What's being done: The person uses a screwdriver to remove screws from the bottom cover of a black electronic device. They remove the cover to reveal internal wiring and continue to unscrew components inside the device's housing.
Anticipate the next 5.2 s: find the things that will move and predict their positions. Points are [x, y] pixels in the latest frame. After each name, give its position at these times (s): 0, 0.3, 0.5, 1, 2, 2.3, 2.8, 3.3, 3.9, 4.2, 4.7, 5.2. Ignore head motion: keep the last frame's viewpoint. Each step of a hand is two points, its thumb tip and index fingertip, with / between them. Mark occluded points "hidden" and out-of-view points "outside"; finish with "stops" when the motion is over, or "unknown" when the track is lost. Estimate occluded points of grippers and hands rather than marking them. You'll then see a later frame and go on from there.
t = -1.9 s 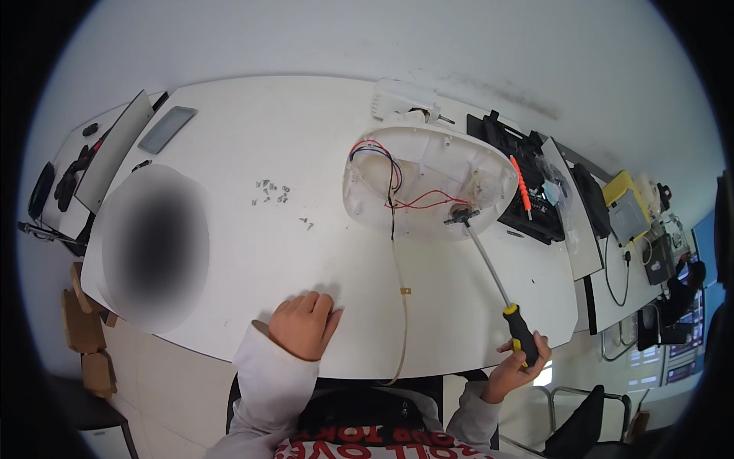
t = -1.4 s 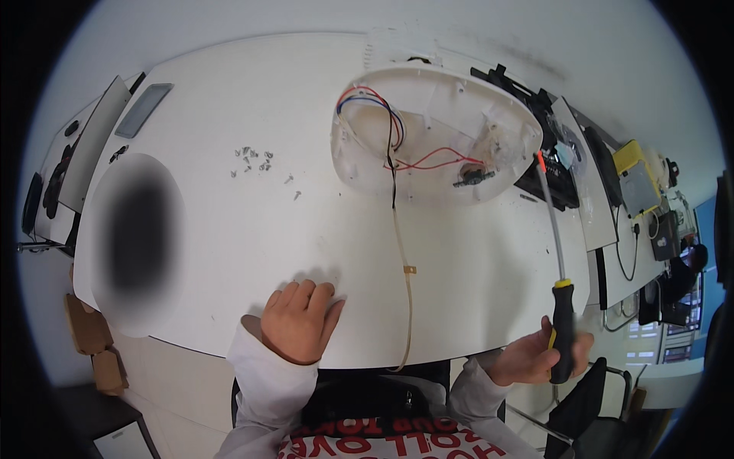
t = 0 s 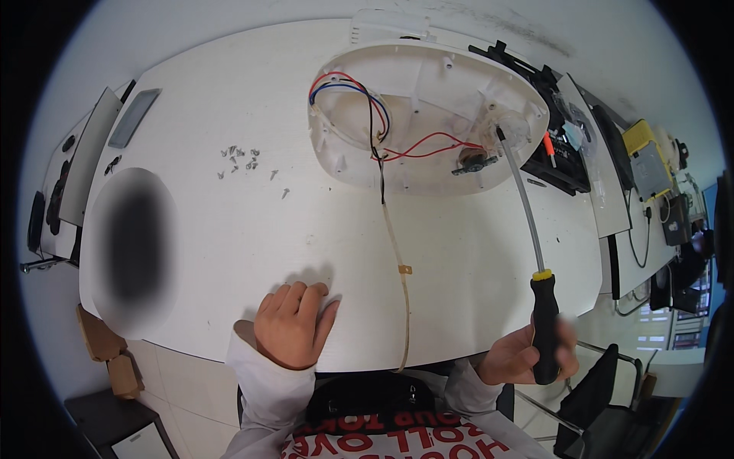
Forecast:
black and yellow screwdriver: [541, 270] [543, 267] [531, 270] [533, 268] [552, 258] [543, 258] [557, 255] [556, 253] [556, 253] [560, 248] [561, 246] [552, 242]
white plastic housing with wires: [427, 119] [427, 119] [426, 120] [433, 119] [440, 117] [443, 118] [445, 116] [447, 115] [440, 115] [443, 115] [437, 113] [443, 114]
right hand: [531, 354]/[558, 348] [535, 354]/[561, 345] [509, 362]/[542, 357] [482, 378]/[529, 399] [548, 362]/[574, 364] [539, 358]/[569, 360] [530, 366]/[568, 374] [541, 358]/[579, 353] [544, 355]/[578, 357] [549, 360]/[585, 350] [554, 346]/[586, 355] [532, 346]/[561, 358]

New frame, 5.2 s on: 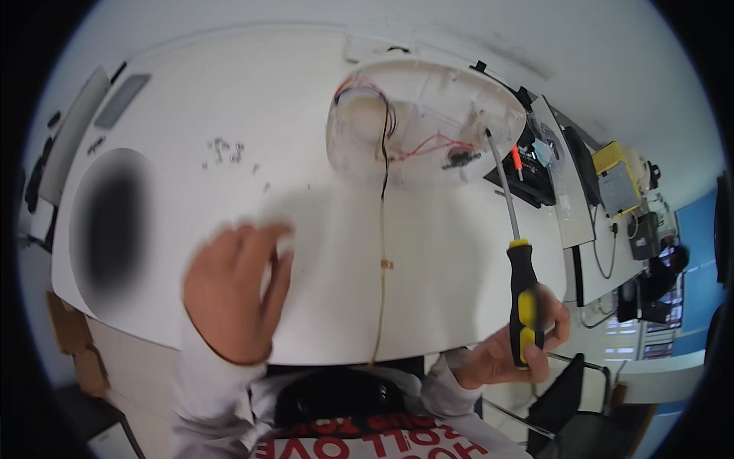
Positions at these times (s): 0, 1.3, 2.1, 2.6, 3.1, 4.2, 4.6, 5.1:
black and yellow screwdriver: [517, 240] [545, 230] [542, 222] [523, 237] [527, 243] [531, 246] [538, 246] [560, 263]
white plastic housing with wires: [424, 124] [439, 127] [435, 119] [412, 122] stops
left hand: [282, 260]/[285, 236] [491, 126]/[487, 77] [459, 90]/[462, 67] [431, 80]/[455, 68] [474, 117]/[490, 111] [468, 135]/[478, 127] [468, 137]/[476, 136] [477, 134]/[475, 130]
right hand: [501, 334]/[530, 343] [545, 324]/[577, 322] [557, 326]/[588, 320] [531, 342]/[555, 355] [527, 346]/[574, 351] [543, 332]/[592, 351] [545, 317]/[586, 328] [574, 337]/[596, 346]

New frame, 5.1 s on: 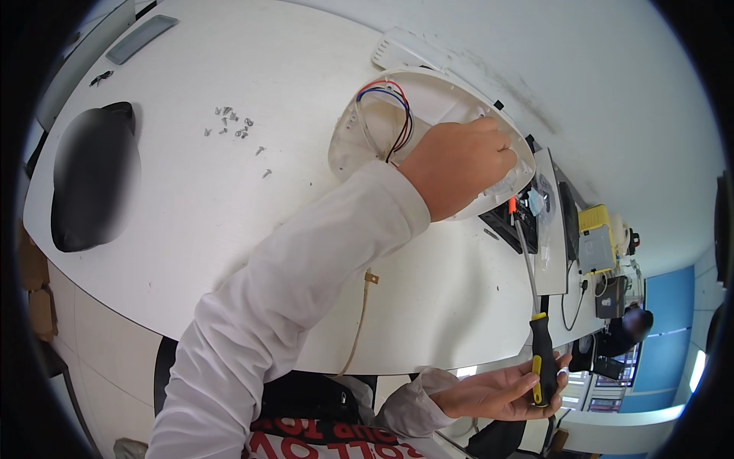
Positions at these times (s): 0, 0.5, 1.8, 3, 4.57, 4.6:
black and yellow screwdriver: [538, 311] [529, 307] [529, 301] [526, 296] stops
left hand: [490, 175]/[490, 171] [504, 166]/[504, 158] [283, 148]/[289, 144] stops
right hand: [539, 379]/[558, 390] [536, 370]/[553, 378] [533, 362]/[542, 370] [530, 358]/[541, 364] [510, 378]/[535, 375] [512, 377]/[535, 373]

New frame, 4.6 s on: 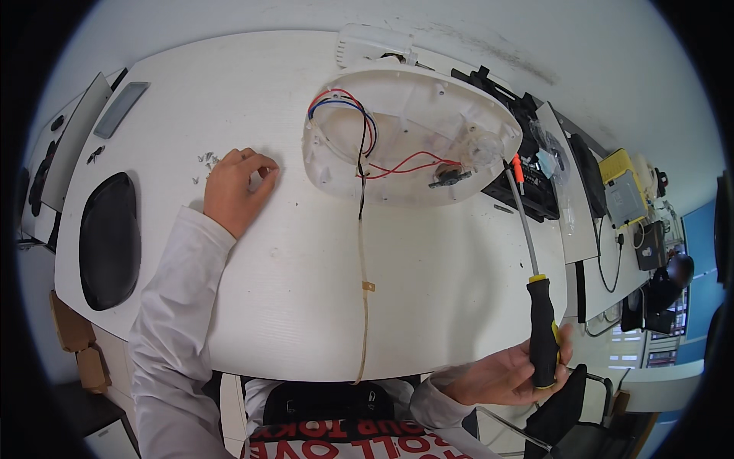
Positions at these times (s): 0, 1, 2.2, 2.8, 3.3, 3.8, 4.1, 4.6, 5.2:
black and yellow screwdriver: [536, 274] [542, 269] [530, 271] [515, 278] [510, 276] [505, 274] [501, 278] [509, 276] [523, 278]
white plastic housing with wires: [411, 137] [411, 137] [408, 141] [400, 139] [395, 139] stops
left hand: [269, 175]/[271, 170] [500, 163]/[528, 111] [491, 146]/[513, 117] [486, 147]/[505, 114] [482, 143]/[506, 112] [480, 141]/[503, 109] [479, 149]/[505, 112] [470, 146]/[501, 109] [480, 150]/[507, 116]
right hand: [530, 372]/[562, 361] [558, 368]/[574, 336] [531, 359]/[551, 337] [511, 362]/[530, 344] [496, 357]/[525, 342] [486, 348]/[511, 343] [471, 355]/[509, 346] [512, 364]/[528, 334] [518, 382]/[542, 359]

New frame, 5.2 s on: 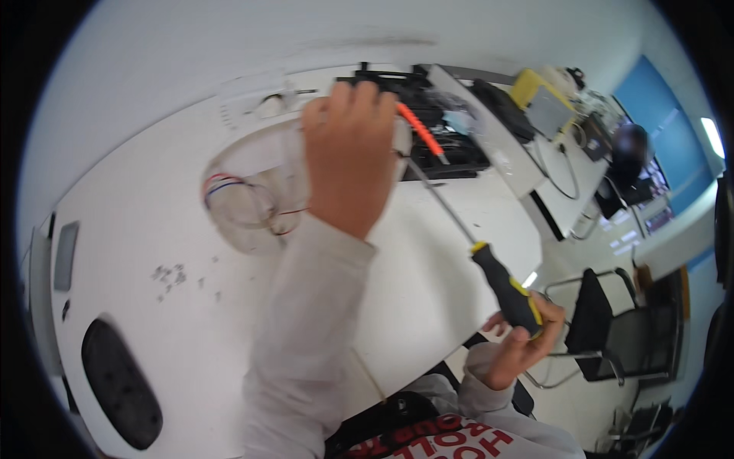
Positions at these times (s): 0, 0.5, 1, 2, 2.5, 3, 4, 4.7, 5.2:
black and yellow screwdriver: [476, 243] [481, 235] [476, 237] [479, 234] [472, 236] [473, 238] [485, 229] [471, 240] [472, 249]
left hand: [382, 152]/[391, 110] [383, 149]/[388, 114] [381, 147]/[387, 112] [381, 148]/[386, 111] [380, 146]/[385, 111] [381, 147]/[396, 108] [381, 149]/[394, 145] [384, 149]/[397, 147] [387, 151]/[397, 152]
right hand: [517, 333]/[532, 299] [523, 316]/[539, 281] [510, 316]/[536, 286] [530, 312]/[539, 278] [506, 311]/[525, 291] [507, 320]/[534, 305] [532, 301]/[555, 274] [509, 314]/[540, 304] [509, 309]/[518, 266]

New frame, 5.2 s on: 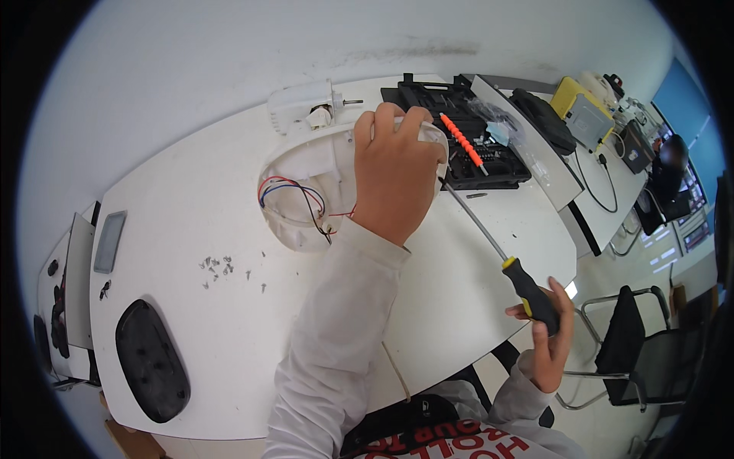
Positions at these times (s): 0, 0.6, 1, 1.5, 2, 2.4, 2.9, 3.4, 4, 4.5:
black and yellow screwdriver: [506, 259] [541, 225] [536, 223] [534, 221] [531, 221] [531, 221] [524, 223] stops
white plastic housing with wires: [349, 184] [343, 183] [338, 181] [339, 182] [339, 182] [342, 182] [327, 185] [337, 181] stops
left hand: [429, 162]/[439, 163] [431, 161]/[437, 161] [427, 162]/[434, 162] [431, 158]/[434, 163] [428, 161]/[435, 166] [433, 158]/[436, 164] [432, 166]/[438, 167] [375, 161]/[389, 149] [249, 233]/[245, 225] [263, 244]/[261, 228]
right hand: [536, 320]/[549, 279] [552, 274]/[551, 253] [551, 271]/[547, 251] [550, 270]/[545, 249] [547, 268]/[544, 247] [547, 267]/[544, 247] [537, 268]/[536, 248] [533, 267]/[532, 246] [537, 269]/[533, 247] [540, 268]/[537, 247]

